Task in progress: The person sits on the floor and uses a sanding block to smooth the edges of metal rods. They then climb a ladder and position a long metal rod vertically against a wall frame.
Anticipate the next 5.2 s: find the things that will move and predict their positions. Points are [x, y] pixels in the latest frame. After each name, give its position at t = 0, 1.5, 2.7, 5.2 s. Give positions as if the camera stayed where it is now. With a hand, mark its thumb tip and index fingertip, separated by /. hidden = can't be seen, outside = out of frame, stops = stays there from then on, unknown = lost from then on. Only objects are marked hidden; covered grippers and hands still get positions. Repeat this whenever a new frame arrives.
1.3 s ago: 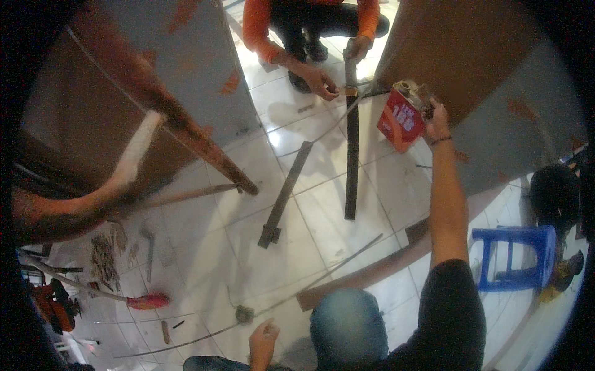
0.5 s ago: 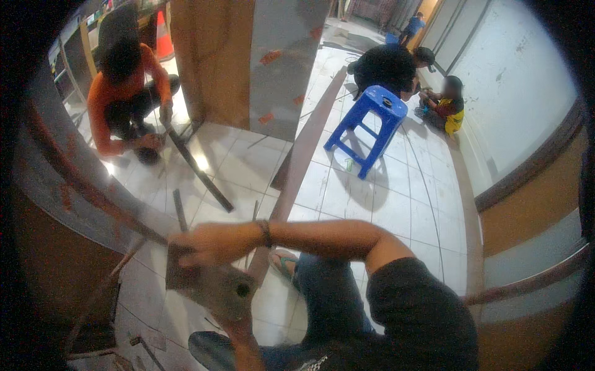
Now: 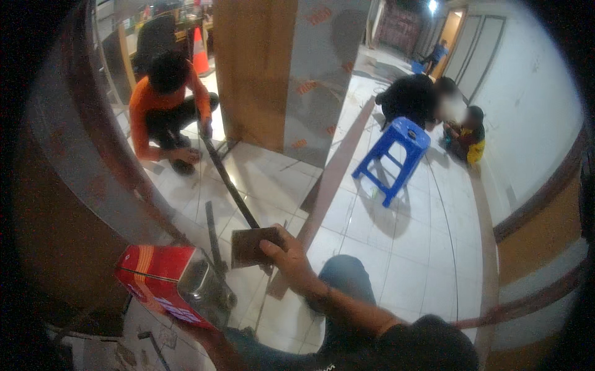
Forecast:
red metal glue can: [175, 286] [137, 261] [128, 259] hidden
flat brown square scraper: [254, 248] [241, 283] [239, 279] [251, 275]
left hand: [160, 318]/[168, 289] [125, 309]/[118, 271] [120, 316]/[116, 271] unknown
right hand: [259, 245]/[252, 240] [244, 276]/[244, 270] [243, 272]/[243, 268] [244, 277]/[243, 271]

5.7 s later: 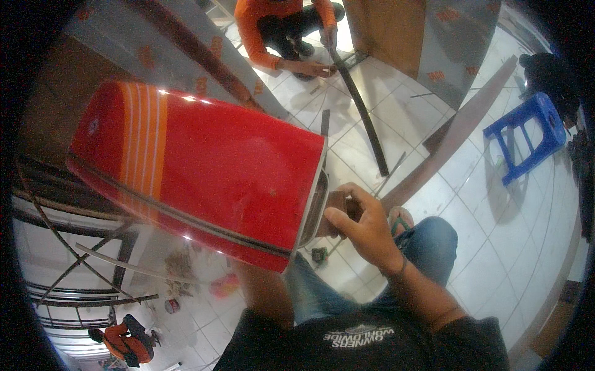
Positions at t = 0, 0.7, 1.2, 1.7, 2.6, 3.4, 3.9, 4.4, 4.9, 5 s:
red metal glue can: hidden [208, 161] [218, 166] [229, 171] [280, 183] [326, 202] [314, 208] stops
flat brown square scraper: [337, 211] [332, 200] [351, 180] [369, 168] [371, 91] [367, 81] [365, 115] [356, 131] [259, 154] [218, 171]
long thin edging strip: hidden hidden hidden hidden hidden hidden [158, 130] [146, 129] [135, 137] [144, 148]
right hand: [329, 211]/[332, 202] [345, 198]/[348, 193] [361, 185]/[366, 183] [379, 175]/[387, 171] [416, 94]/[383, 90] [406, 97]/[382, 92] [396, 128]/[373, 121] [366, 159]/[359, 140] [274, 164]/[267, 144] [230, 185]/[225, 158]

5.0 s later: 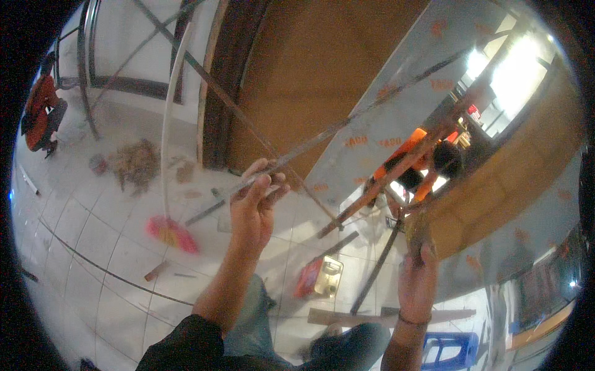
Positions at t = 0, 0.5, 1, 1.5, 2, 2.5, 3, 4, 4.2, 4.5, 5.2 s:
flat brown square scraper: [417, 234] [429, 175] [447, 121] [442, 108] [443, 122] [457, 117] [418, 140] [336, 203] [333, 207] [310, 232] [404, 140]
long thin edging strip: [342, 124] [346, 141] [330, 146] [340, 155] [350, 158] [358, 158] [349, 172] [338, 195] [340, 195] [340, 192] [342, 188]
left hand: [263, 179]/[262, 160] [268, 200]/[265, 182] [251, 208]/[251, 192] [266, 209]/[263, 194] [259, 212]/[259, 197] [258, 222]/[260, 205] [253, 226]/[256, 207] [262, 230]/[265, 214] [265, 229]/[268, 213] [265, 228]/[267, 211] [271, 221]/[275, 205]
right hand: [426, 248]/[424, 234] [448, 189]/[445, 175] [463, 135]/[459, 125] [447, 117]/[457, 113] [446, 134]/[462, 130] [457, 129]/[474, 125] [418, 161]/[435, 155] [352, 222]/[340, 215] [342, 224]/[329, 218] [315, 244]/[314, 233] [413, 157]/[405, 146]

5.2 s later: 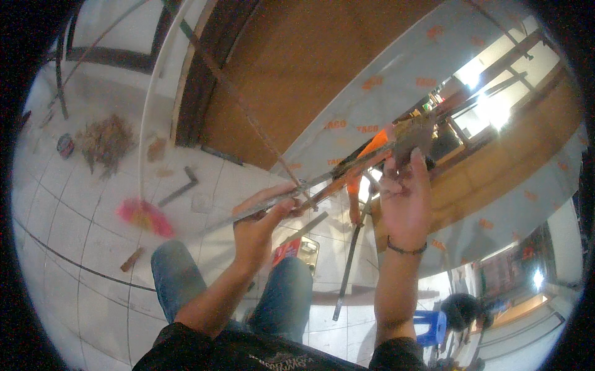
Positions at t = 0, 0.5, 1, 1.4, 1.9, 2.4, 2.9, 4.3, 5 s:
flat brown square scraper: [411, 141] [409, 126] [363, 187] [313, 206] [373, 182] [318, 225] [347, 171] [288, 230] [277, 238]
long thin edging strip: [335, 173] [326, 178] [326, 175] [326, 175] [329, 174] [322, 178] [325, 185] [317, 175] [321, 184]
left hand: [290, 202]/[287, 187] [241, 224]/[235, 202] [249, 221]/[246, 208] [250, 221]/[246, 205] [251, 221]/[249, 207] [245, 224]/[247, 210] [251, 226]/[247, 205] [223, 232]/[230, 215] [235, 241]/[242, 221]
right hand: [417, 156]/[410, 145] [415, 141]/[411, 137] [367, 193]/[374, 179] [324, 218]/[317, 212] [380, 199]/[379, 187] [323, 235]/[328, 222] [352, 187]/[352, 172] [296, 249]/[279, 246] [288, 257]/[268, 255]

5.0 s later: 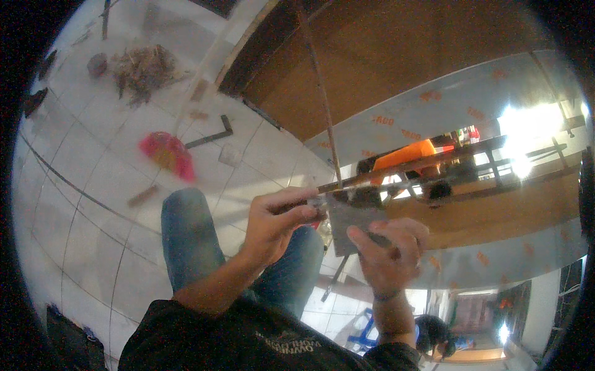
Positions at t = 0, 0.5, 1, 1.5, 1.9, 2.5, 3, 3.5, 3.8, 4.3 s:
flat brown square scraper: [356, 220] [349, 222] [354, 218] [347, 221] [356, 216] [356, 232] [360, 227] [398, 224] [433, 201] [396, 215]
long thin edging strip: [400, 185] [399, 186] [400, 184] [397, 185] [402, 184] [403, 196] [408, 196] [395, 197] [413, 186] [407, 182]
left hand: [308, 211]/[315, 194] [308, 208]/[313, 190] [309, 206]/[301, 182] [309, 208]/[295, 180] [311, 206]/[290, 170] [310, 216]/[295, 183] [318, 221]/[305, 186] [300, 219]/[284, 181] [303, 205]/[284, 164] [296, 212]/[278, 174]
right hand: [356, 238]/[352, 233] [349, 239]/[345, 239] [356, 241]/[348, 232] [354, 243]/[346, 235] [353, 242]/[347, 236] [357, 249]/[353, 246] [361, 253]/[358, 245] [388, 235]/[400, 234] [422, 212]/[429, 210] [393, 232]/[401, 224]

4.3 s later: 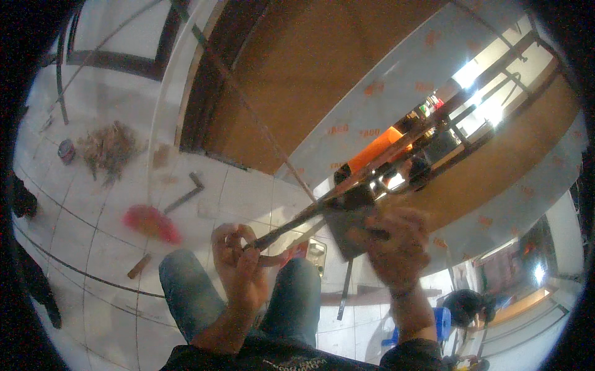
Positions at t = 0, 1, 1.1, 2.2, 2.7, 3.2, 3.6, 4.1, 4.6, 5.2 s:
flat brown square scraper: [353, 221] [455, 147] [476, 147] [358, 219] [374, 220] [372, 223] [347, 232] [342, 231] [427, 171] [439, 166]
long thin edging strip: [353, 185] [366, 188] [366, 189] [355, 191] [356, 190] [356, 193] [356, 191] [355, 189] [371, 179] [375, 174]
left hand: [250, 249]/[227, 219] [268, 244]/[253, 223] [268, 245]/[253, 224] [271, 239]/[253, 222] [276, 239]/[256, 219] [272, 241]/[257, 224] [273, 244]/[258, 226] [271, 240]/[253, 222] [271, 236]/[252, 216] [262, 241]/[246, 219]
right hand: [359, 238]/[358, 229] [466, 169]/[479, 157] [481, 173]/[493, 161] [356, 232]/[366, 212] [372, 229]/[384, 217] [378, 237]/[373, 231] [358, 247]/[350, 239] [357, 240]/[350, 235] [433, 186]/[430, 175] [444, 182]/[443, 167]

